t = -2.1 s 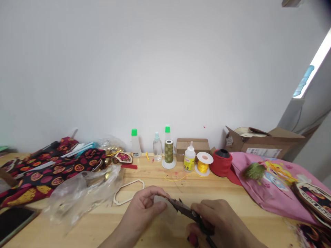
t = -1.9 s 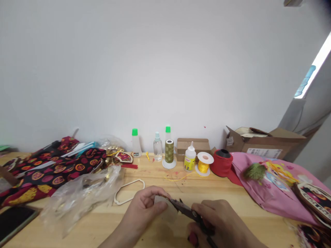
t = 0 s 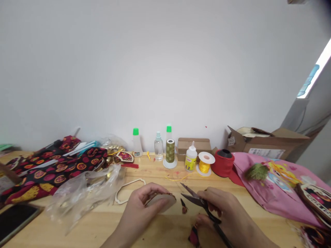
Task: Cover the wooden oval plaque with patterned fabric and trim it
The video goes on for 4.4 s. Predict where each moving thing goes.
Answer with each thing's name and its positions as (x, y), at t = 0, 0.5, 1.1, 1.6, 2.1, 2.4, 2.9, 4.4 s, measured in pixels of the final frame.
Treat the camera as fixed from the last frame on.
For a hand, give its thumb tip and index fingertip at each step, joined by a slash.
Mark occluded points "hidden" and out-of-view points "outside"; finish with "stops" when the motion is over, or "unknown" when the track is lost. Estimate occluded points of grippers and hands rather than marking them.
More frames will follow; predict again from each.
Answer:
black-handled scissors: (205, 205) (205, 213) (206, 213) (201, 204) stops
oval plaque covered in patterned fabric: (162, 203) (177, 226) (180, 227) (170, 203) (168, 207) (168, 211) (168, 215) (168, 215)
left hand: (168, 197)/(166, 195) (182, 216)/(182, 205) (185, 221)/(188, 217) (171, 196)/(164, 189) (171, 198)/(166, 189) (173, 201)/(168, 192) (174, 202)/(167, 193) (175, 204)/(171, 194)
right hand: (197, 215)/(198, 207) (189, 221)/(186, 206) (195, 224)/(190, 206) (198, 212)/(197, 201) (199, 207)/(198, 200) (201, 208)/(200, 204) (204, 205)/(202, 204) (200, 210)/(197, 200)

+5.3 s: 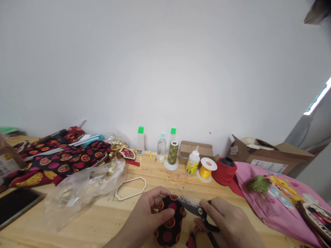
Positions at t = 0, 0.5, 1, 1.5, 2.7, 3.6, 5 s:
black-handled scissors: (202, 213) (202, 214) (219, 204) (206, 211) (199, 218) (198, 216) (215, 220)
oval plaque covered in patterned fabric: (168, 220) (167, 222) (166, 213) (160, 217) (163, 222) (162, 219) (195, 217)
left hand: (177, 211)/(174, 201) (177, 213)/(173, 202) (173, 204)/(171, 195) (164, 202)/(166, 199) (171, 198)/(172, 199) (173, 200)/(174, 203) (193, 203)/(195, 211)
right hand: (203, 215)/(200, 207) (212, 215)/(202, 210) (206, 207)/(205, 203) (209, 234)/(191, 206) (200, 223)/(197, 217) (202, 227)/(201, 222) (209, 220)/(206, 214)

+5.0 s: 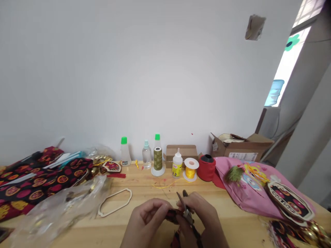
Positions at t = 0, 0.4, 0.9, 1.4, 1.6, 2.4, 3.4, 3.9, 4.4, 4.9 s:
black-handled scissors: (188, 215) (185, 214) (185, 217) (181, 208) (180, 209) (181, 211) (181, 209) (177, 213) (179, 214) (189, 199)
oval plaque covered in patterned fabric: (171, 216) (164, 227) (164, 227) (153, 234) (153, 238) (154, 232) (152, 232) (153, 229) (154, 236) (155, 231)
left hand: (169, 204)/(173, 211) (166, 225)/(176, 217) (168, 218)/(171, 217) (162, 211)/(167, 206) (163, 214)/(168, 209) (160, 213)/(165, 221) (159, 212)/(163, 216) (159, 212)/(162, 225) (162, 216)/(164, 225) (162, 213)/(164, 219)
right hand: (185, 216)/(179, 211) (181, 220)/(176, 216) (180, 220)/(176, 221) (182, 211)/(175, 203) (180, 213)/(175, 204) (181, 217)/(175, 214) (181, 212)/(174, 204) (180, 221)/(175, 221) (183, 220)/(175, 216) (187, 200)/(183, 192)

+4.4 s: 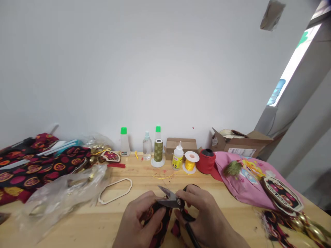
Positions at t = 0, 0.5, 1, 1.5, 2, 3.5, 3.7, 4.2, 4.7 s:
black-handled scissors: (181, 204) (192, 191) (185, 207) (199, 196) (186, 209) (187, 205) (187, 206) (191, 201) (192, 202)
oval plaque covered in patterned fabric: (159, 224) (159, 219) (168, 231) (164, 229) (167, 233) (156, 216) stops
left hand: (167, 206)/(167, 214) (166, 203)/(167, 209) (179, 216)/(182, 219) (175, 212)/(174, 217) (177, 214)/(180, 216) (162, 198)/(165, 197) (162, 198)/(165, 199) (163, 200)/(167, 201) (163, 197)/(165, 199)
right hand: (185, 209)/(178, 206) (190, 191)/(186, 184) (180, 210)/(169, 201) (189, 194)/(184, 186) (181, 210)/(171, 202) (183, 212)/(186, 207) (183, 213)/(187, 212) (185, 204)/(192, 209) (182, 215)/(184, 208)

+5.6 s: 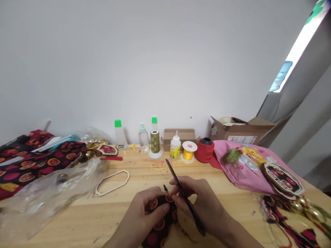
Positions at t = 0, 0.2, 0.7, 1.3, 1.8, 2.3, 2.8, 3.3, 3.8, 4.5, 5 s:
black-handled scissors: (183, 194) (181, 196) (189, 185) (186, 181) (176, 189) (177, 190) (175, 193) (182, 196) (180, 198) (181, 195) (182, 186)
oval plaque covered in patterned fabric: (159, 219) (158, 221) (156, 218) (153, 212) (149, 209) (153, 207) (151, 210) (155, 211) (158, 206) (158, 206) (153, 201)
left hand: (171, 203)/(173, 208) (170, 205)/(174, 207) (167, 200)/(167, 204) (162, 193)/(165, 195) (157, 189)/(162, 190) (159, 191)/(167, 189) (158, 194)/(164, 200) (160, 190)/(166, 195) (166, 189)/(170, 194) (165, 188)/(169, 187) (157, 183)/(158, 177)
right hand: (177, 197)/(171, 191) (177, 198)/(170, 196) (179, 185)/(178, 179) (177, 184)/(175, 177) (174, 203)/(170, 189) (171, 204)/(169, 188) (173, 205)/(170, 191) (168, 199)/(164, 188) (173, 201)/(163, 186) (173, 202)/(164, 186) (179, 191)/(175, 182)

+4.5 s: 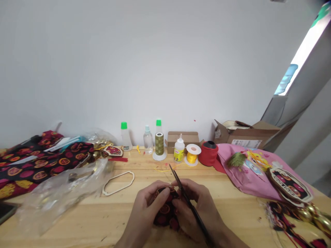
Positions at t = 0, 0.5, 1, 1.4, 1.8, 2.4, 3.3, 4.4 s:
black-handled scissors: (186, 197) (186, 188) (185, 190) (185, 190) (184, 190) (184, 191) (186, 196) (188, 189)
oval plaque covered in patterned fabric: (164, 207) (159, 202) (154, 202) (154, 205) (154, 207) (154, 209) (156, 206) (165, 206)
left hand: (171, 189)/(175, 189) (163, 185)/(163, 179) (160, 184)/(158, 177) (158, 186)/(161, 179) (158, 185)/(160, 179) (158, 187)/(161, 180) (158, 188)/(160, 180) (161, 185)/(160, 181)
right hand: (178, 204)/(169, 187) (184, 194)/(180, 184) (187, 191)/(183, 184) (191, 189)/(184, 185) (191, 189)/(184, 186) (190, 189)/(185, 187) (186, 199)/(186, 199) (175, 199)/(177, 182)

